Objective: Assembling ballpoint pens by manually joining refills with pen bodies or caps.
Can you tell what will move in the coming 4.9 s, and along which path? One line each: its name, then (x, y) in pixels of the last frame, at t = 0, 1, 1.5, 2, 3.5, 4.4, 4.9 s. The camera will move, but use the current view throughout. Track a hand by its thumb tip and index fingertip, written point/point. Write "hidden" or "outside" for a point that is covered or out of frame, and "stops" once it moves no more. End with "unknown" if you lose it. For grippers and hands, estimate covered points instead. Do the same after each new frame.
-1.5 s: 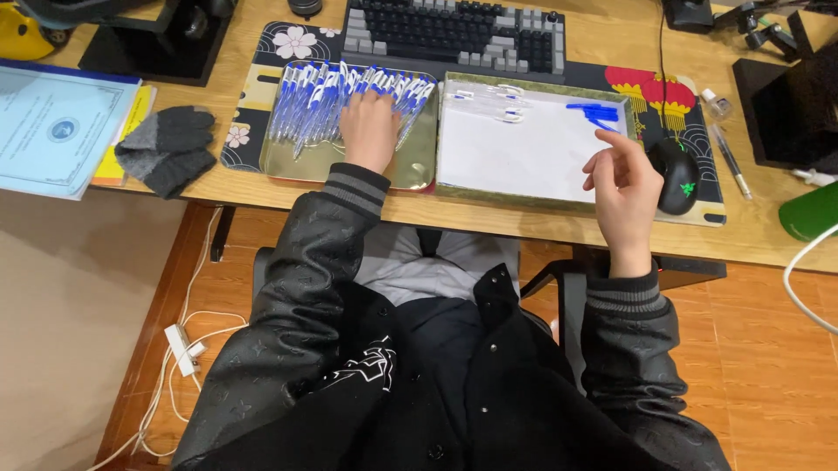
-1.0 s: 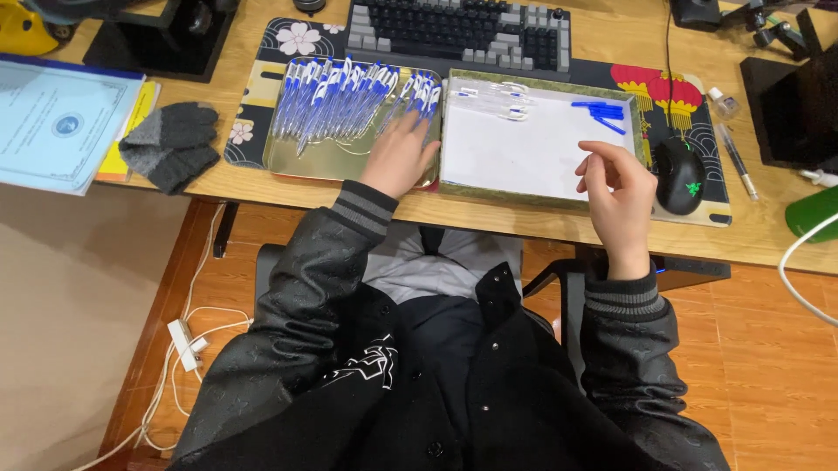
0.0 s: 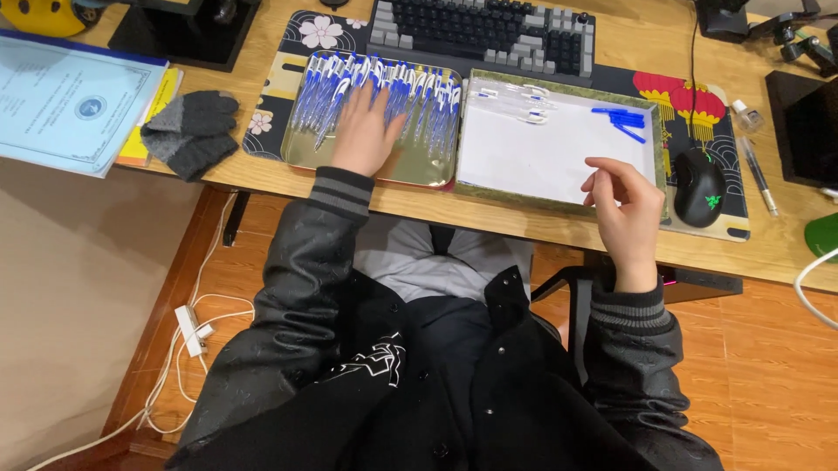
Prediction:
clear pen barrel with white clip: (519, 115) (519, 115) (519, 115) (516, 113) (495, 194) stops
left hand: (403, 116)/(386, 93) (439, 154)/(462, 119) (442, 160)/(460, 104) (448, 157)/(467, 108) (487, 206)/(475, 200) stops
right hand: (605, 172)/(588, 160) (651, 126)/(634, 114) (538, 134)/(532, 121) (547, 124)/(545, 111) (513, 189)/(501, 188) (627, 207)/(621, 211) (621, 211)/(622, 210)

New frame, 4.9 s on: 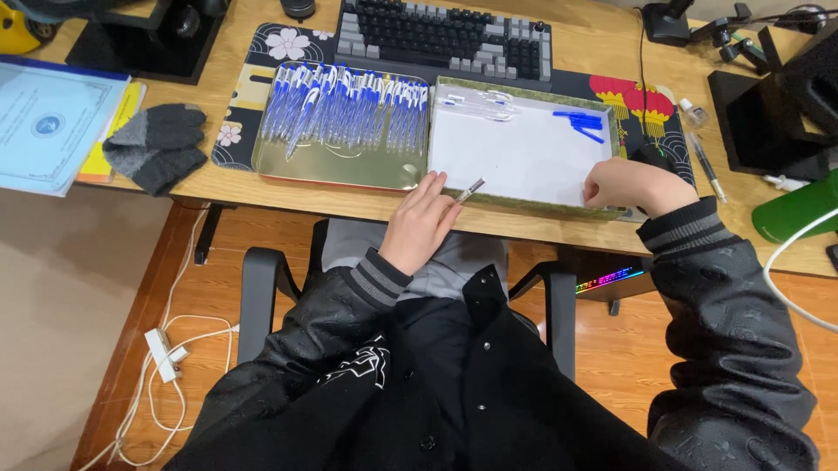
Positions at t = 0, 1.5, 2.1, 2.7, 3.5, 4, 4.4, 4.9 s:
left hand: (461, 209)/(450, 203) (470, 218)/(468, 206) (465, 217)/(469, 203) (458, 209)/(461, 192) (452, 204)/(453, 188) stops
right hand: (588, 206)/(589, 206) (512, 206)/(520, 202) (511, 200)/(516, 198) (496, 195)/(496, 187) (474, 192)/(464, 181) (469, 184)/(470, 178) (471, 193)/(469, 183) (464, 178)/(468, 167)

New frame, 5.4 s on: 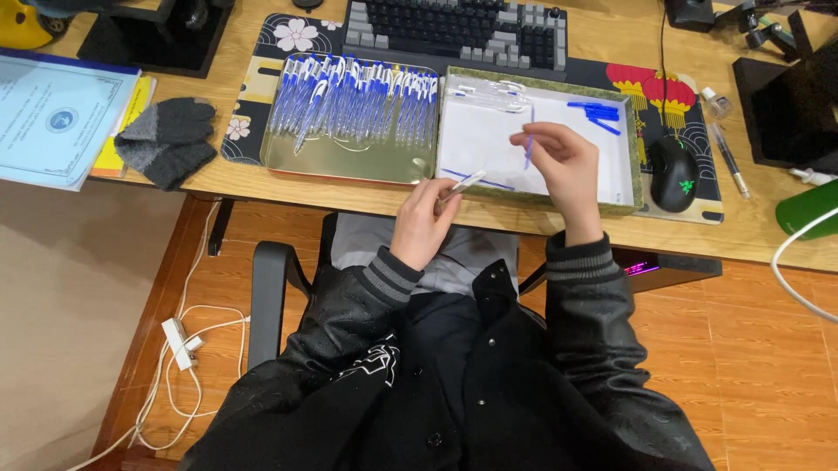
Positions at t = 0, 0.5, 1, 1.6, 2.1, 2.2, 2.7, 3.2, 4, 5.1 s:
blue ink refill: (530, 136) (544, 140) (534, 144) (456, 192) (456, 194) (456, 192) (456, 193) hidden hidden hidden
blue pen plunger: (605, 126) (605, 126) (605, 126) hidden hidden hidden (578, 117) (490, 210) (520, 176) (509, 182)
right hand: (523, 139)/(524, 123) (542, 141)/(546, 123) (526, 147)/(533, 132) (584, 128)/(586, 121) (601, 128)/(602, 127) (601, 128)/(602, 128) (579, 127)/(572, 107) (485, 216)/(481, 205) (510, 179)/(507, 169) (495, 188)/(493, 180)

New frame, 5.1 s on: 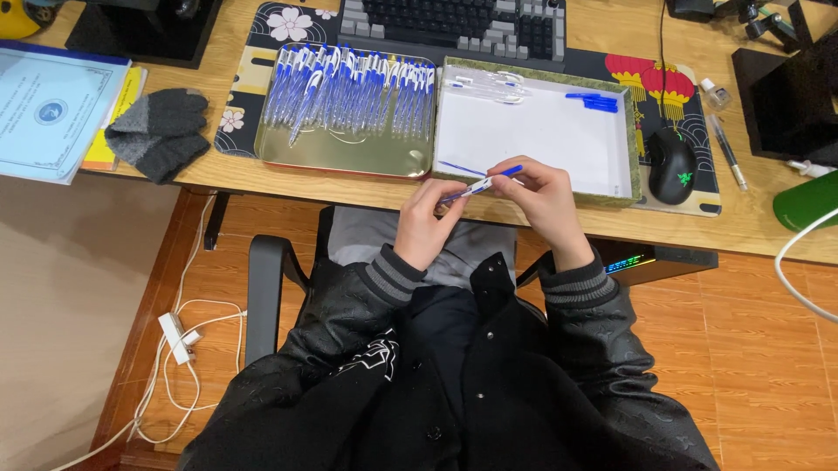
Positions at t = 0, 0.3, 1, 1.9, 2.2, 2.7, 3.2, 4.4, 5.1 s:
clear pen barrel with white clip: (466, 191) (464, 190) (465, 191) (468, 190) (468, 188) (466, 191) (467, 187) (463, 191) (430, 151)
blue pen plunger: (507, 173) (503, 171) (496, 177) (496, 180) (492, 177) (490, 180) (492, 174) (491, 175) (453, 125)
left hand: (465, 198)/(465, 186) (463, 197)/(462, 185) (464, 197)/(463, 188) (461, 198)/(462, 188) (461, 198)/(460, 190) (461, 199)/(462, 190) (462, 198)/(462, 186) (461, 202)/(455, 192) (423, 168)/(425, 151)
right hand: (492, 179)/(490, 171) (505, 172)/(500, 157) (490, 179)/(487, 174) (496, 191)/(495, 170) (495, 201)/(496, 168) (494, 206)/(490, 172) (503, 205)/(506, 167) (674, 128)/(669, 128) (674, 117)/(669, 130)

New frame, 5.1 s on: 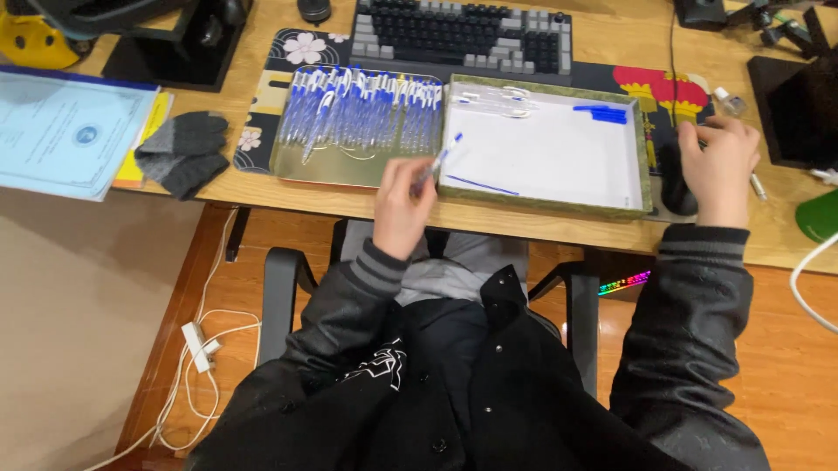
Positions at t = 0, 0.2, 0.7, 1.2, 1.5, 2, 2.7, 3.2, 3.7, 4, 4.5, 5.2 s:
clear pen barrel with white clip: (436, 164) (392, 113) hidden hidden hidden hidden hidden hidden hidden hidden hidden hidden
clear pen barrel with white clip: (500, 110) (500, 110) (500, 110) (500, 110) (500, 110) (486, 106) (468, 184) (445, 182) (430, 183) (437, 180) (426, 178) (435, 178)
left hand: (430, 180)/(431, 163) (401, 126)/(405, 108) (425, 144)/(421, 131) (446, 175)/(448, 166) (444, 174)/(446, 165) (444, 174)/(445, 164) (451, 192)/(453, 180) (428, 195)/(428, 182) stops
right hand: (685, 126)/(682, 138) (659, 129)/(648, 143) (596, 129)/(594, 126) (520, 132)/(524, 119) (510, 117)/(506, 113) (511, 116)/(515, 109) (545, 137)/(540, 132) (652, 133)/(660, 154) (634, 127)/(633, 131) (517, 167)/(515, 163) (493, 176)/(493, 169) (617, 196)/(618, 206)

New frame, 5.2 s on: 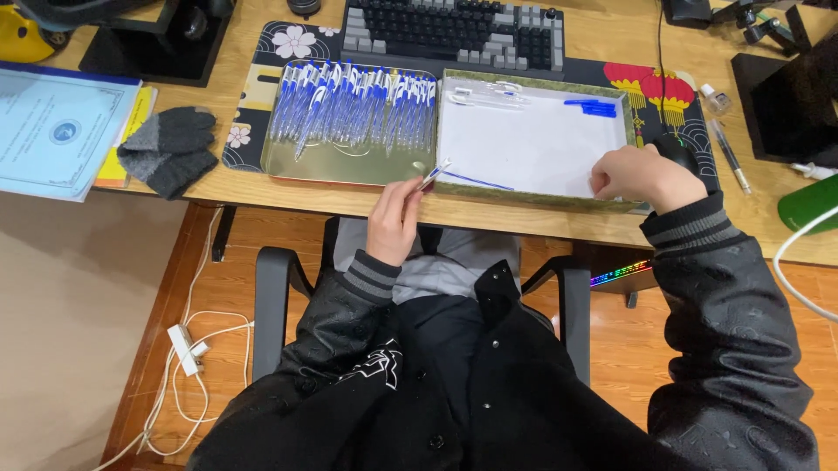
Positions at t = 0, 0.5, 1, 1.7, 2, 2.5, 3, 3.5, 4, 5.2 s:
clear pen barrel with white clip: (431, 177) (459, 189) (456, 187) (475, 202) (480, 226) (475, 220) (474, 220) (467, 212) (459, 208) (460, 210)
blue ink refill: hidden hidden hidden (475, 181) (475, 181) (475, 181) (475, 181) (475, 181) (475, 181) (477, 150)
left hand: (416, 195)/(420, 180) (440, 201)/(441, 187) (440, 202)/(441, 187) (454, 217)/(468, 198) (471, 232)/(477, 216) (464, 227)/(472, 212) (465, 226)/(471, 214) (459, 221)/(462, 209) stops
right hand: (607, 191)/(608, 201) (616, 190)/(609, 199) (610, 191)/(620, 202) (565, 163)/(565, 146) (505, 212)/(507, 203) (499, 213)/(505, 205) (493, 213)/(492, 206) (523, 174)/(518, 167) (475, 167)/(473, 163) (474, 158)/(473, 155)

